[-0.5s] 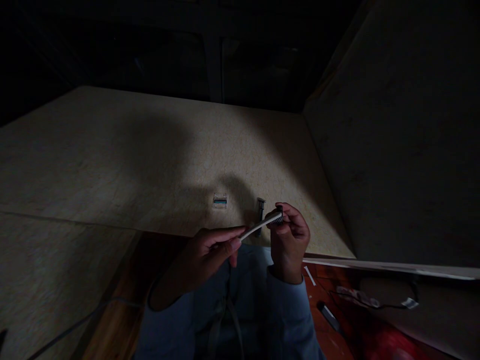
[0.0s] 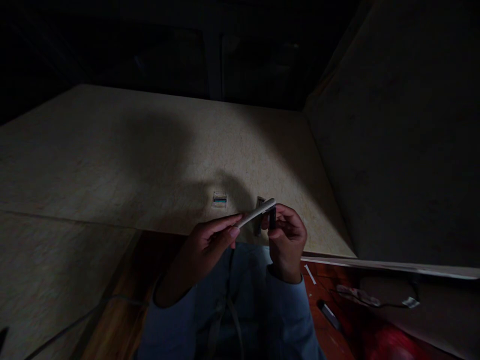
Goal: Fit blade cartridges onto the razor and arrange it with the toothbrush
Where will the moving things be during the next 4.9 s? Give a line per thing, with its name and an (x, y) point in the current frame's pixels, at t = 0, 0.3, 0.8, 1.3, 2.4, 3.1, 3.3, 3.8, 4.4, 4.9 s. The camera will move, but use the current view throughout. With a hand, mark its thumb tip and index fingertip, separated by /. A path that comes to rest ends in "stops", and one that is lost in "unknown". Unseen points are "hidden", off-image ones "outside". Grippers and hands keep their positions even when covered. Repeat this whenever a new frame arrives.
white toothbrush with dark bristles: (245, 220) (245, 213) (239, 212) (237, 214) (230, 207) (240, 211) (241, 213) (250, 217) (261, 233) (262, 234)
dark blade cartridge with green strip: (272, 218) (266, 221) (259, 220) (259, 219) (251, 216) (255, 232) (257, 236) (286, 231) (297, 236) (297, 233)
left hand: (239, 229)/(245, 219) (255, 224)/(254, 232) (255, 226)/(244, 240) (254, 223)/(244, 237) (243, 214)/(237, 229) (251, 218)/(247, 234) (254, 221)/(252, 232) (243, 219)/(255, 233) (254, 235)/(253, 254) (256, 237)/(253, 257)
right hand: (267, 227)/(272, 210) (257, 230)/(267, 211) (250, 230)/(262, 215) (251, 224)/(260, 215) (254, 221)/(258, 220) (262, 250)/(250, 218) (261, 259)/(249, 221) (291, 245)/(277, 217) (304, 248)/(294, 221) (289, 232)/(291, 215)

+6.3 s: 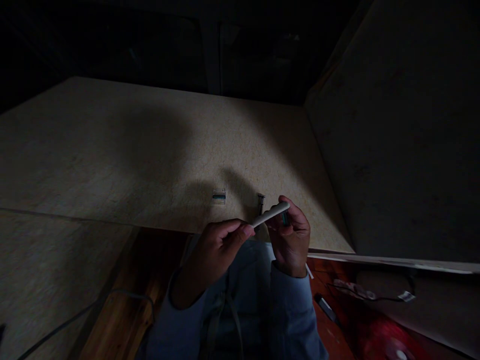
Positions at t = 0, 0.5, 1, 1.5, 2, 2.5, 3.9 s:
white toothbrush with dark bristles: (257, 222) (256, 223) (250, 216) (255, 224) (250, 213) (244, 206) (235, 209)
dark blade cartridge with green strip: (285, 216) (285, 215) (274, 210) (283, 204) (277, 212) (269, 217) (250, 234)
left hand: (253, 226)/(252, 244) (253, 227)/(252, 244) (248, 220)/(245, 240) (250, 226)/(250, 244) (247, 217)/(248, 234) (249, 216)/(254, 224) (249, 219)/(244, 229)
right hand: (286, 228)/(281, 201) (284, 227)/(282, 201) (269, 219)/(275, 201) (273, 213)/(283, 195) (276, 224)/(274, 200) (267, 231)/(266, 204) (251, 248)/(245, 221)

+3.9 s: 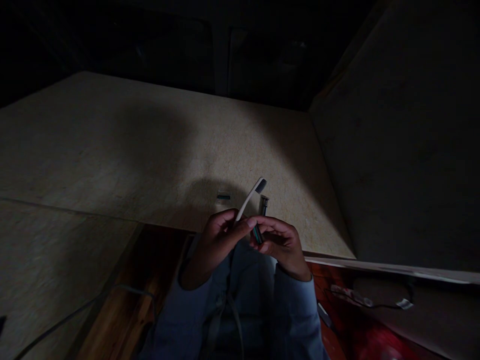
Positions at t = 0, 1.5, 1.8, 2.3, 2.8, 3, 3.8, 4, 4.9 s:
white toothbrush with dark bristles: (242, 209) (243, 213) (249, 215) (284, 217) (303, 220) (305, 220) (300, 220) stops
dark blade cartridge with green strip: (257, 234) (283, 226) (290, 227) (318, 227) (334, 239) (339, 235) hidden hidden hidden
left hand: (257, 219)/(251, 230) (243, 218)/(245, 227) (247, 218)/(247, 228) (285, 219)/(280, 207) (307, 217)/(305, 211) (310, 218)/(307, 215) (308, 222)/(308, 223) (305, 219)/(306, 219) (305, 224)/(309, 223)
right hand: (258, 248)/(251, 221) (279, 236)/(282, 217) (287, 238)/(290, 219) (315, 237)/(317, 221) (333, 247)/(332, 235) (337, 243)/(334, 230) (325, 233)/(320, 225) (324, 231)/(321, 227) (336, 228)/(333, 224)

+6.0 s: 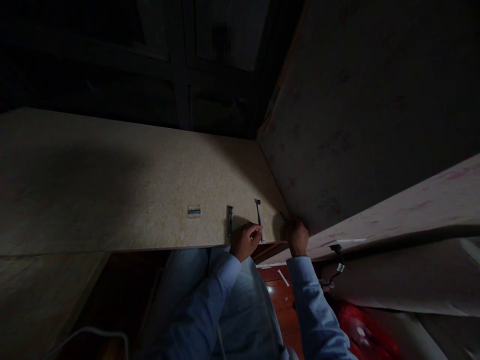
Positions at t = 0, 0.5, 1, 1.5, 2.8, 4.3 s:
left hand: (259, 231)/(264, 231) (260, 231)/(264, 232) (260, 231)/(264, 232) (258, 235)/(262, 235) (225, 225)/(224, 219) (195, 214)/(200, 214)
right hand: (293, 222)/(289, 221) (286, 221)/(286, 220) (285, 221)/(286, 221) (284, 223)/(286, 221) (284, 225)/(284, 221) (228, 222)/(232, 215)

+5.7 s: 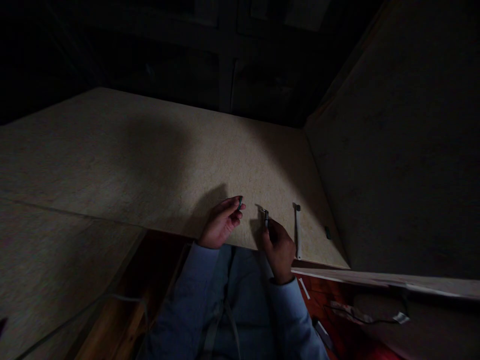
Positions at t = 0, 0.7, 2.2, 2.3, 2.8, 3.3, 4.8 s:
blade cartridge with teal strip: (240, 201) (250, 205) (246, 207) (248, 208) (249, 209) (253, 215) (256, 213)
silver and black razor handle: (266, 225) (272, 224) (280, 217) (273, 215) (266, 216) (271, 220) (279, 221)
left hand: (242, 203)/(242, 200) (253, 204)/(251, 204) (249, 209)/(250, 206) (250, 210)/(251, 206) (249, 211)/(251, 207) (245, 208)/(258, 210) (251, 215)/(260, 208)
right hand: (265, 228)/(267, 220) (272, 229)/(271, 221) (267, 215)/(267, 211) (258, 214)/(259, 208) (253, 216)/(249, 209) (258, 219)/(253, 214) (282, 224)/(278, 222)

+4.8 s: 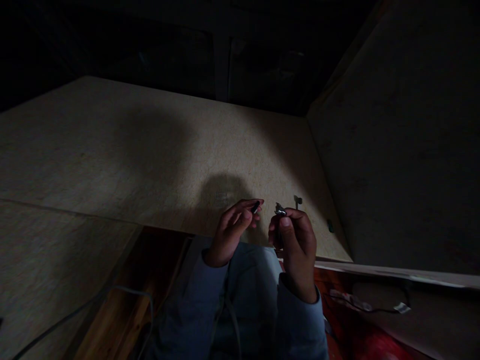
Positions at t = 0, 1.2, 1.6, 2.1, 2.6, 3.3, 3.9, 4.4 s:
blade cartridge with teal strip: (255, 208) (263, 213) (261, 212) (263, 214) stops
silver and black razor handle: (280, 216) (271, 220) (269, 220) (269, 221) (269, 222) (269, 223) (270, 220) (272, 220)
left hand: (249, 211)/(259, 203) (260, 225)/(270, 202) (260, 224)/(266, 203) (262, 227)/(268, 205) (265, 226)/(268, 207) (265, 227)/(269, 208) (263, 222)/(266, 208) (269, 224)/(265, 210)
right hand: (282, 220)/(279, 217) (272, 226)/(269, 222) (270, 226)/(268, 221) (268, 227)/(267, 221) (269, 226)/(266, 221) (270, 226)/(263, 222) (271, 223)/(266, 219) (275, 222)/(269, 217)

